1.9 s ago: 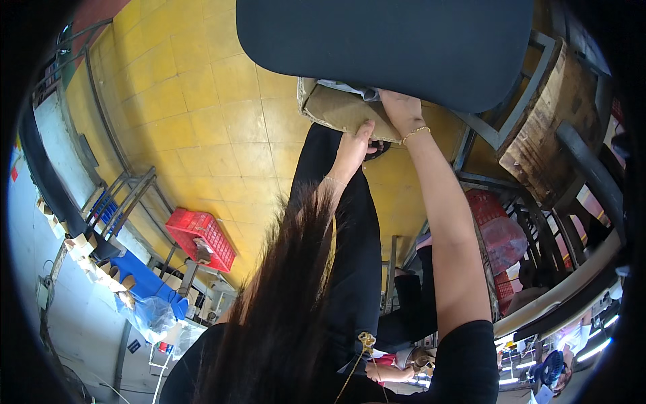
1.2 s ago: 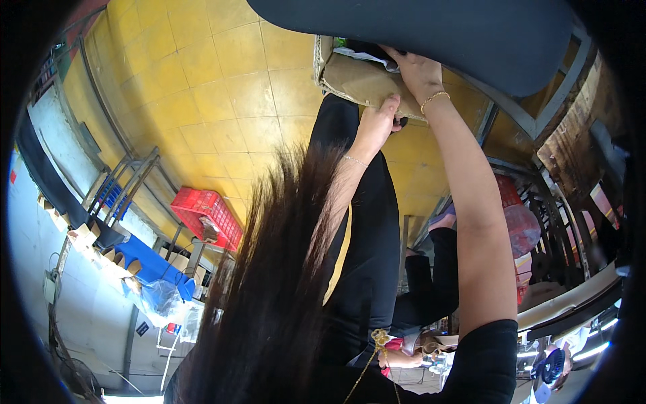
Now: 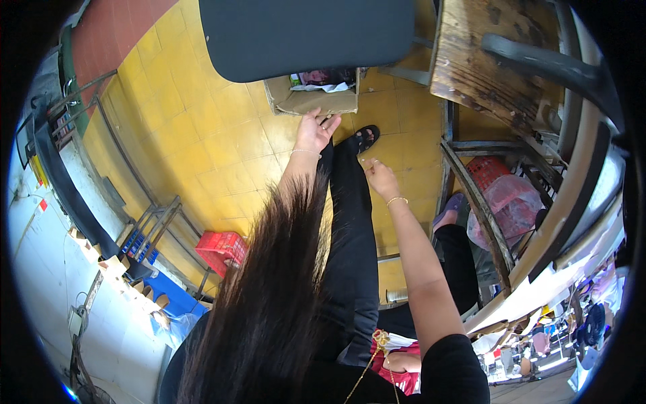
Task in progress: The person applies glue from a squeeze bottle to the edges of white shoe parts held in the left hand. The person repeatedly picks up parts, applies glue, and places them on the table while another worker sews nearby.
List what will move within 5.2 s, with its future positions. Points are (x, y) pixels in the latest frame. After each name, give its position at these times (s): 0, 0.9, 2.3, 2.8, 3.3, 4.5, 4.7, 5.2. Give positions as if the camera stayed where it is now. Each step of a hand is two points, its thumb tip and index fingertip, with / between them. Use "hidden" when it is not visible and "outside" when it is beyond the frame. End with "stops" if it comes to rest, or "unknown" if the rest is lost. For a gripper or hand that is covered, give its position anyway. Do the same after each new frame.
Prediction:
left hand: (319, 107)/(324, 107) (337, 121)/(335, 123) (423, 211)/(429, 195) (444, 244)/(449, 230) (438, 235)/(442, 227) (334, 354)/(338, 348) (348, 356)/(353, 351) (386, 364)/(387, 360)
right hand: (368, 170)/(368, 163) (383, 228)/(380, 224) (386, 275)/(389, 268) (362, 281)/(361, 275) (340, 290)/(339, 283) (301, 324)/(300, 322) (317, 334)/(316, 334) (377, 355)/(376, 351)

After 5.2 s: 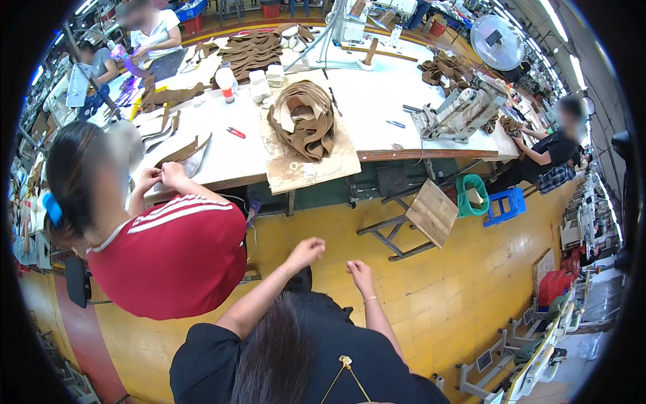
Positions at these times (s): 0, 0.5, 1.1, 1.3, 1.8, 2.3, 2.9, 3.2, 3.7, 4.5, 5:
white glue squeeze bottle with red tape: (226, 84) (226, 84) (226, 84) (226, 84) (226, 84) (226, 84) (224, 85) (232, 71) (251, 69) (436, 118) (431, 106)
large stack of brown and white shoe uppers: (304, 119) (304, 119) (300, 124) (300, 123) (298, 106) (305, 102) (314, 112) (317, 113) (309, 121) (380, 55) (359, 108)
left hand: (324, 247)/(325, 243) (302, 139)/(306, 142) (312, 95)/(311, 110) (319, 96)/(302, 108) (309, 92)/(296, 99) (311, 97)/(295, 106) (323, 106)/(301, 118) (320, 109)/(301, 117) (307, 119)/(291, 125) (366, 42)/(358, 50) (349, 101)/(339, 84)
right hand: (350, 263)/(349, 265) (347, 156)/(344, 159) (328, 100)/(324, 105) (323, 109)/(320, 107) (327, 84)/(320, 90) (257, 74)/(254, 75) (230, 91)/(221, 76) (233, 76)/(236, 58) (257, 66)/(267, 70) (446, 110)/(427, 110) (440, 95)/(424, 99)

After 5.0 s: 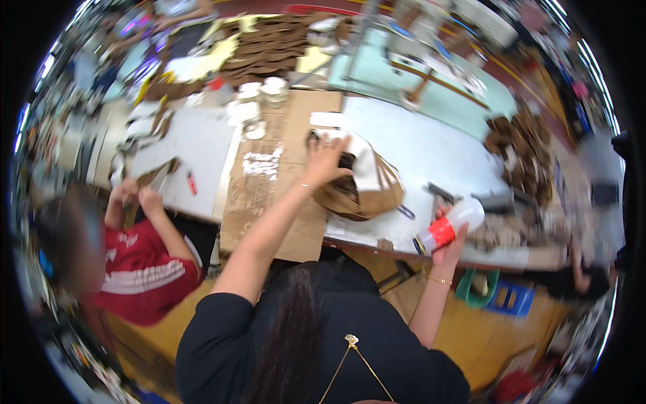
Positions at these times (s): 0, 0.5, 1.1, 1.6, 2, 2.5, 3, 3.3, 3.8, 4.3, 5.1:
white glue squeeze bottle with red tape: (451, 225) (391, 169) (376, 185) (376, 180) (388, 176) (393, 147) (355, 184) (351, 166) (349, 183) (360, 165) (347, 243)
large stack of brown and white shoe uppers: (358, 179) (347, 183) (341, 183) (346, 179) stops
small bunch of brown and white shoe uppers: hidden hidden hidden (290, 172) (285, 209) (274, 226) (270, 226) (282, 231) (282, 232) (279, 227) (264, 215)
left hand: (347, 165)/(344, 136) (339, 182)/(344, 160) (319, 161)/(324, 165) (247, 164)/(269, 151) (278, 207)/(288, 195) (260, 210)/(271, 193) (263, 217)/(268, 200) (262, 220)/(267, 202) (261, 221)/(271, 206) (244, 229)/(260, 203) (221, 236)/(259, 195)
right hand: (470, 223)/(451, 207) (399, 156)/(382, 153) (382, 182)/(365, 167) (390, 165)/(369, 163) (410, 160)/(378, 158) (390, 160)/(384, 131) (339, 233)/(329, 150) (320, 210)/(322, 143) (309, 215)/(317, 151) (319, 201)/(330, 139) (315, 273)/(312, 206)

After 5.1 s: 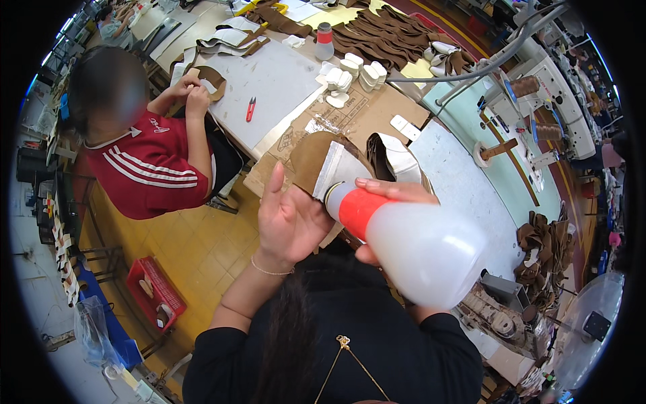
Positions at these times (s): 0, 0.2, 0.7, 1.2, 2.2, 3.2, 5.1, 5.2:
white glue squeeze bottle with red tape: (407, 237) (443, 171) (466, 166) (439, 191) (407, 207) (444, 218) (452, 199) (444, 199)
small bunch of brown and white shoe uppers: (331, 169) (340, 182) (340, 193) (322, 187) (323, 150) (314, 155) (321, 191) (321, 192)
left hand: (276, 163)/(336, 147) (275, 162)/(338, 150) (252, 160)/(325, 149) (274, 177)/(315, 154) (257, 149)/(336, 138) (244, 159)/(320, 134) (258, 180)/(313, 163) (260, 180)/(313, 163)
right hand: (353, 252)/(392, 185) (381, 183)/(422, 134) (410, 175)/(449, 135) (382, 194)/(410, 145) (355, 216)/(368, 155) (381, 240)/(424, 166) (413, 216)/(417, 159) (399, 198)/(409, 160)

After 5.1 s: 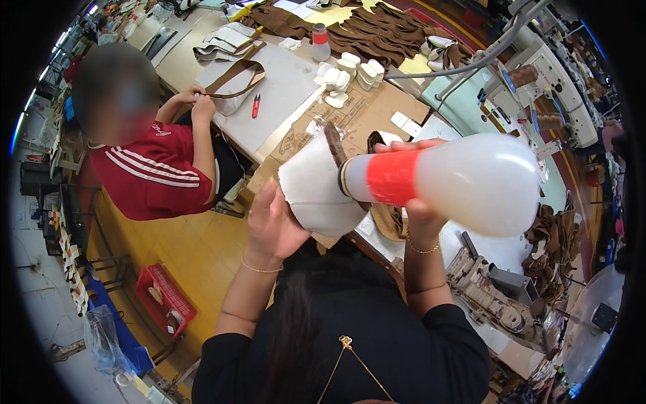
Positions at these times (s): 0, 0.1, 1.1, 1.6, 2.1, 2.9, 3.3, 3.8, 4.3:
white glue squeeze bottle with red tape: (447, 182) (440, 182) (402, 200) (433, 201) (414, 178) (464, 169) (457, 158) (451, 135) (475, 149)
small bunch of brown and white shoe uppers: (318, 185) (318, 186) (315, 148) (314, 147) (309, 149) (292, 141) (312, 156) (315, 170) (315, 165)
left hand: (254, 177)/(309, 158) (257, 177)/(309, 158) (258, 148)/(331, 137) (244, 153)/(321, 136) (241, 157)/(323, 138) (237, 175)/(283, 131) (242, 189)/(294, 145) (245, 205)/(293, 158) unknown
right hand: (407, 201)/(408, 145) (393, 184)/(401, 146) (367, 206)/(373, 149) (356, 215)/(392, 148) (347, 194)/(383, 130) (431, 180)/(444, 122) (378, 183)/(418, 119) (404, 142)/(411, 117) (445, 162)/(451, 113)

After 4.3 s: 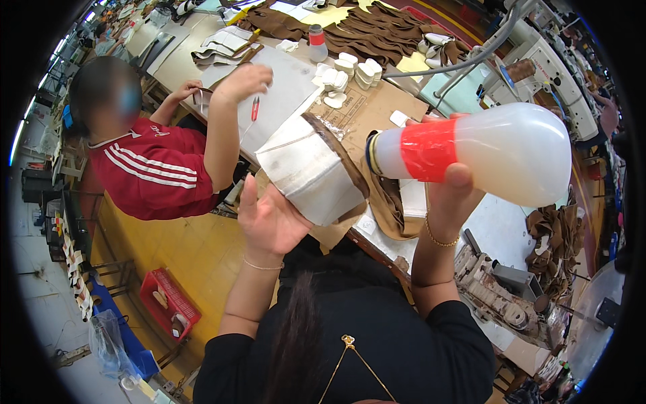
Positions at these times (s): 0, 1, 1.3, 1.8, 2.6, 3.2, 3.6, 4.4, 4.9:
white glue squeeze bottle with red tape: (474, 151) (427, 171) (418, 173) (407, 228) (473, 183) (463, 182) (457, 181) (406, 204) (455, 158)
small bunch of brown and white shoe uppers: (313, 171) (314, 160) (302, 155) (304, 158) (313, 172) (321, 178) (324, 170) (319, 162) (319, 181)
right hand: (443, 166)/(449, 115) (358, 190)/(376, 152) (349, 200)/(368, 150) (349, 232)/(386, 166) (462, 207)/(464, 134) (421, 201)/(432, 132) (411, 194)/(437, 133) (353, 227)/(375, 166) (428, 158)/(451, 138)

